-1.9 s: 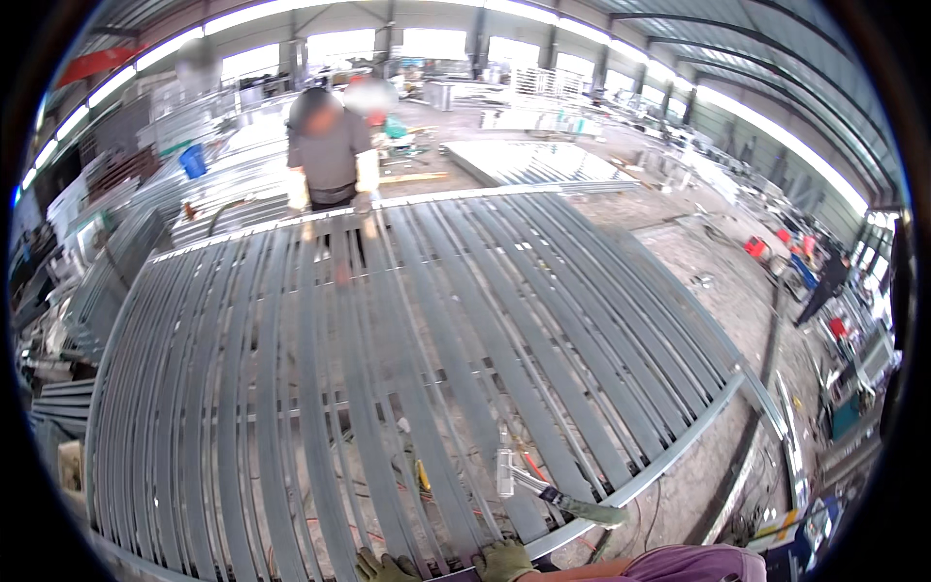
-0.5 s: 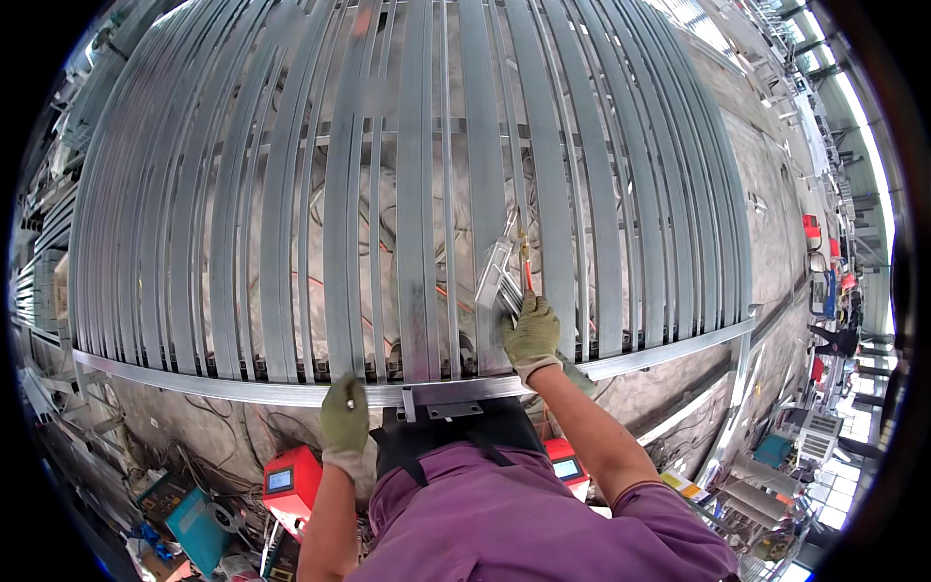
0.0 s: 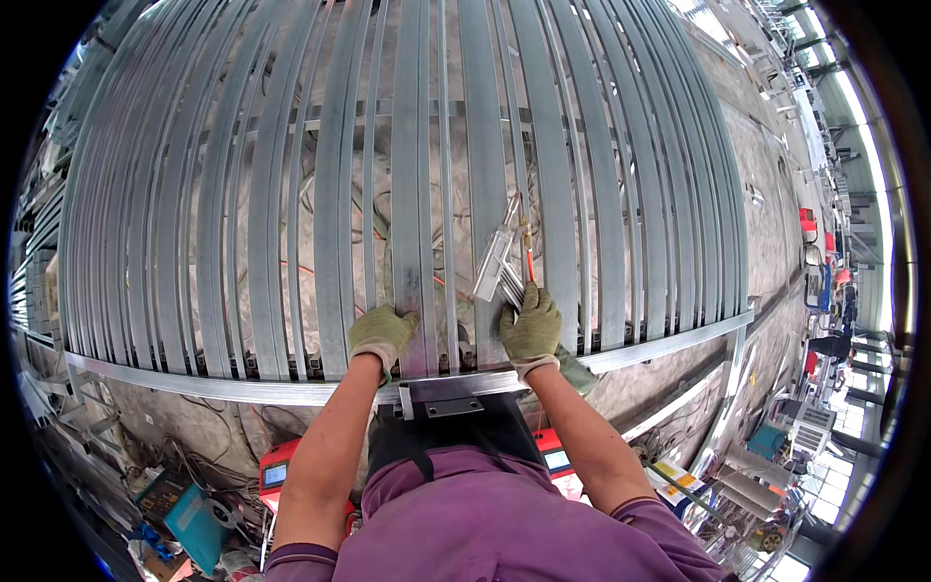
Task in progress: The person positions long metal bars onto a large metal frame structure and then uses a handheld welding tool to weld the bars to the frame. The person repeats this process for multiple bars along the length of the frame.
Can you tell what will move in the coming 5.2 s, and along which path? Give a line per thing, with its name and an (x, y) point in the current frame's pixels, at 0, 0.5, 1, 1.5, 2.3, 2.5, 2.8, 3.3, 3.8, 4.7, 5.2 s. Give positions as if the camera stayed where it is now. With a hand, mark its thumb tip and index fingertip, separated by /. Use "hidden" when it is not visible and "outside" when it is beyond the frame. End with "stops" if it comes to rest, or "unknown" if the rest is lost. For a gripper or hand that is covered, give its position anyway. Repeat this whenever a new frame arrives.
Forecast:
silver handheld welding gun: (496, 266) (496, 272) (496, 266) (511, 266) (634, 288) (618, 291) (601, 301) (596, 307) (536, 320) (510, 336) (480, 339)
left hand: (416, 315)/(396, 320) (416, 313)/(401, 322) (418, 303)/(402, 326) (407, 309)/(390, 342) (415, 306)/(397, 334) (417, 307)/(399, 315) (418, 302)/(395, 312) (422, 301)/(397, 306) (421, 306)/(397, 311) (420, 306)/(399, 313) (426, 302)/(403, 320)
right hand: (510, 307)/(534, 283) (510, 320)/(532, 292) (499, 313)/(526, 283) (513, 312)/(519, 294) (608, 321)/(612, 313) (593, 318)/(595, 297) (581, 319)/(584, 290) (595, 322)/(587, 284) (542, 354)/(518, 323) (526, 365)/(511, 344) (494, 367)/(477, 351)

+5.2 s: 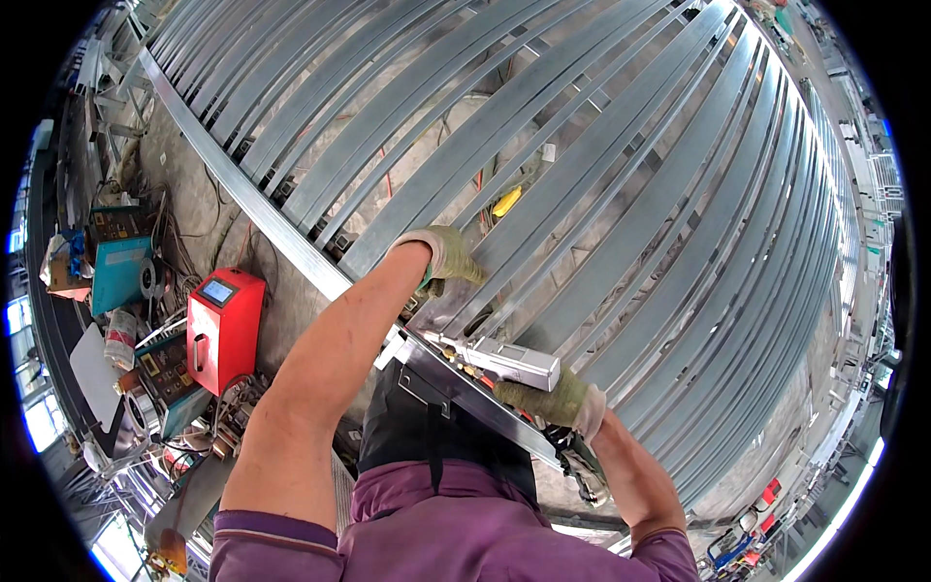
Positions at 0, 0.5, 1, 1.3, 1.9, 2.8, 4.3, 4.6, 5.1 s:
silver handheld welding gun: (512, 362) (503, 361) (539, 363) (595, 445) (506, 353) (494, 358) (498, 365) stops
left hand: (491, 284)/(455, 279) (493, 284)/(448, 280) (487, 282)/(451, 273) (482, 283)/(462, 251) (482, 281)/(456, 254) (483, 281)/(457, 255) (479, 248)/(454, 237) (325, 204)/(304, 177) (327, 217)/(300, 194)
right hand: (497, 394)/(493, 365) (487, 389)/(484, 361) (523, 395)/(518, 375) (576, 467)/(572, 458) (486, 385)/(487, 355) (480, 388)/(477, 357) (487, 399)/(485, 371) stops

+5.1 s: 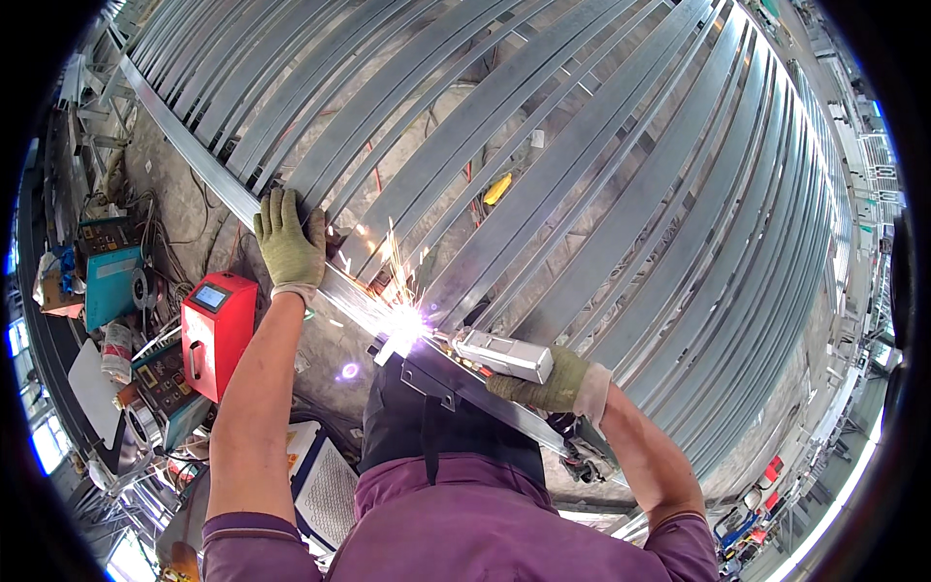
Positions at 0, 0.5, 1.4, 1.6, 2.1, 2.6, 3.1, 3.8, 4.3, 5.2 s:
silver handheld welding gun: (505, 355) (507, 357) (512, 361) (513, 361) (516, 364) (520, 366) (523, 369) (527, 372) (530, 375) (536, 374)
right hand: (495, 393)/(495, 364) (496, 394)/(494, 362) (501, 396)/(501, 366) (503, 397)/(501, 366) (507, 398)/(503, 368) (510, 399)/(508, 370) (513, 402)/(509, 372) (516, 405)/(513, 377) stops

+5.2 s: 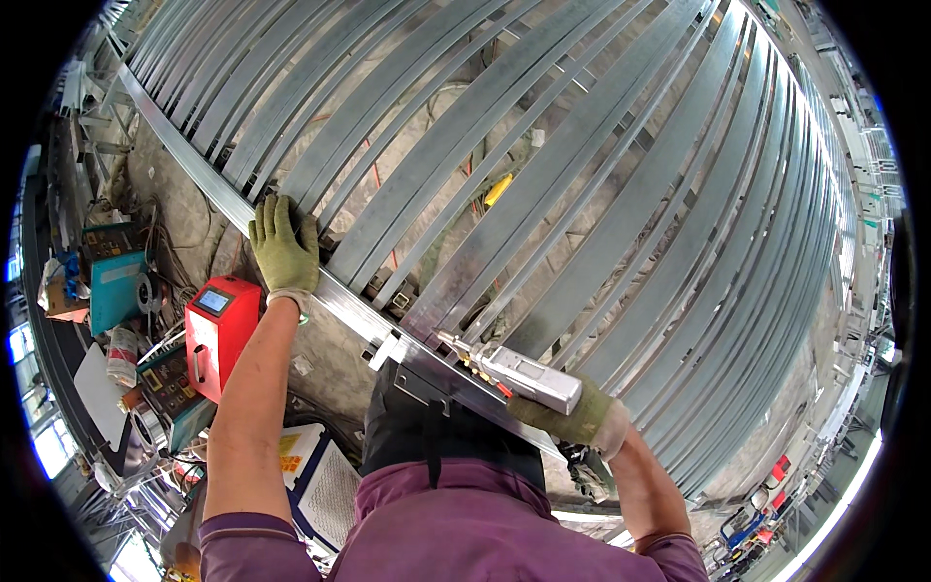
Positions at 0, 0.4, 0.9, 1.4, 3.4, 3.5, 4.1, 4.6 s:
silver handheld welding gun: (531, 380) (504, 370) (494, 368) (493, 369) (515, 388) (506, 389) (182, 258) (148, 143)
right hand: (515, 413)/(514, 385) (488, 403)/(485, 371) (483, 404)/(479, 374) (483, 406)/(483, 374) (480, 412)/(490, 399) (465, 405)/(478, 392) (172, 290)/(189, 268) (134, 168)/(149, 155)

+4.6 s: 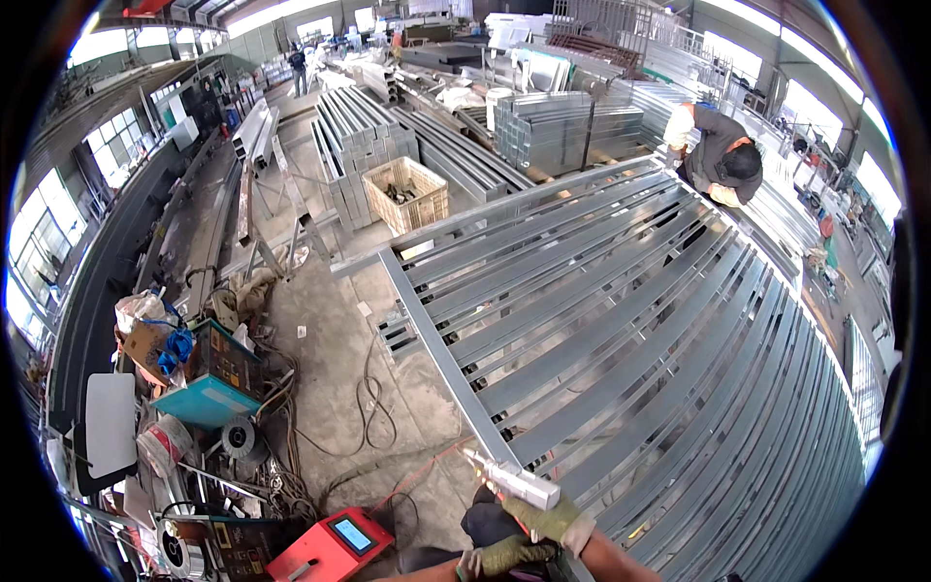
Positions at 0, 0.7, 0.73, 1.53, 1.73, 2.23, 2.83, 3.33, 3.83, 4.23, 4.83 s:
silver handheld welding gun: (522, 485) (556, 387) (555, 383) (488, 276) (482, 275) (443, 249) (441, 265) (437, 270) stops
left hand: (554, 546)/(562, 552) (545, 468)/(545, 479) (541, 461)/(540, 471) (421, 280)/(432, 274) (431, 244)/(436, 222) (446, 258)/(459, 225) stops
right hand: (506, 505)/(505, 486) (540, 397)/(542, 397) (537, 392)/(539, 393) (470, 279)/(475, 288) (466, 278)/(472, 284) (430, 245)/(433, 257) (428, 262)/(430, 272) (424, 267)/(426, 276) stops

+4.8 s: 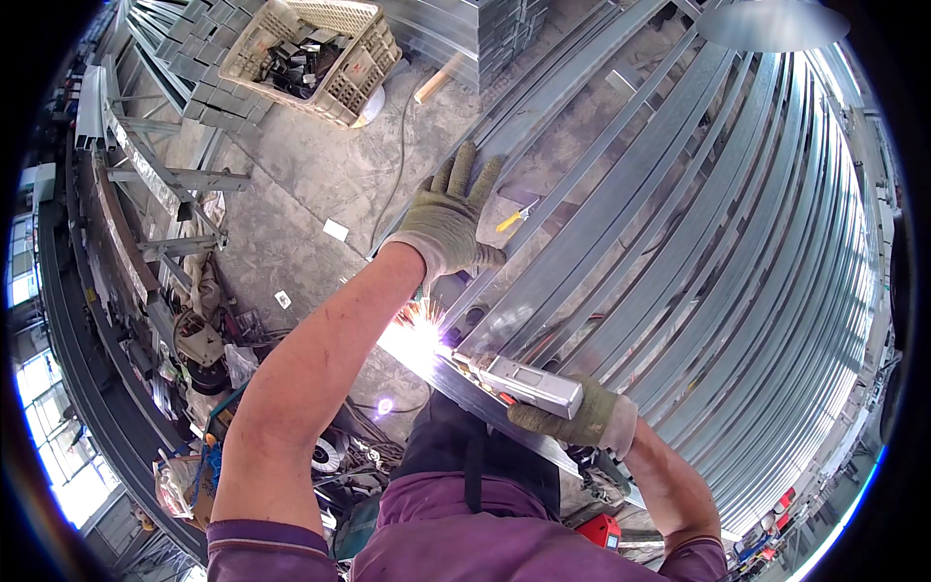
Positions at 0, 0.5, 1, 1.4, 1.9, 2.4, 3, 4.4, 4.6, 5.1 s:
silver handheld welding gun: (531, 387) (534, 390) (538, 392) (567, 411) (632, 431) (636, 457) (627, 367) (463, 293) (469, 295) (453, 290)
right hand: (516, 421)/(512, 393) (519, 424)/(515, 397) (523, 425)/(517, 396) (547, 446)/(549, 424) (601, 462)/(606, 440) (604, 487)/(607, 463) (609, 415)/(598, 393) (462, 362)/(450, 326) (466, 360)/(457, 333) (439, 325)/(443, 336)

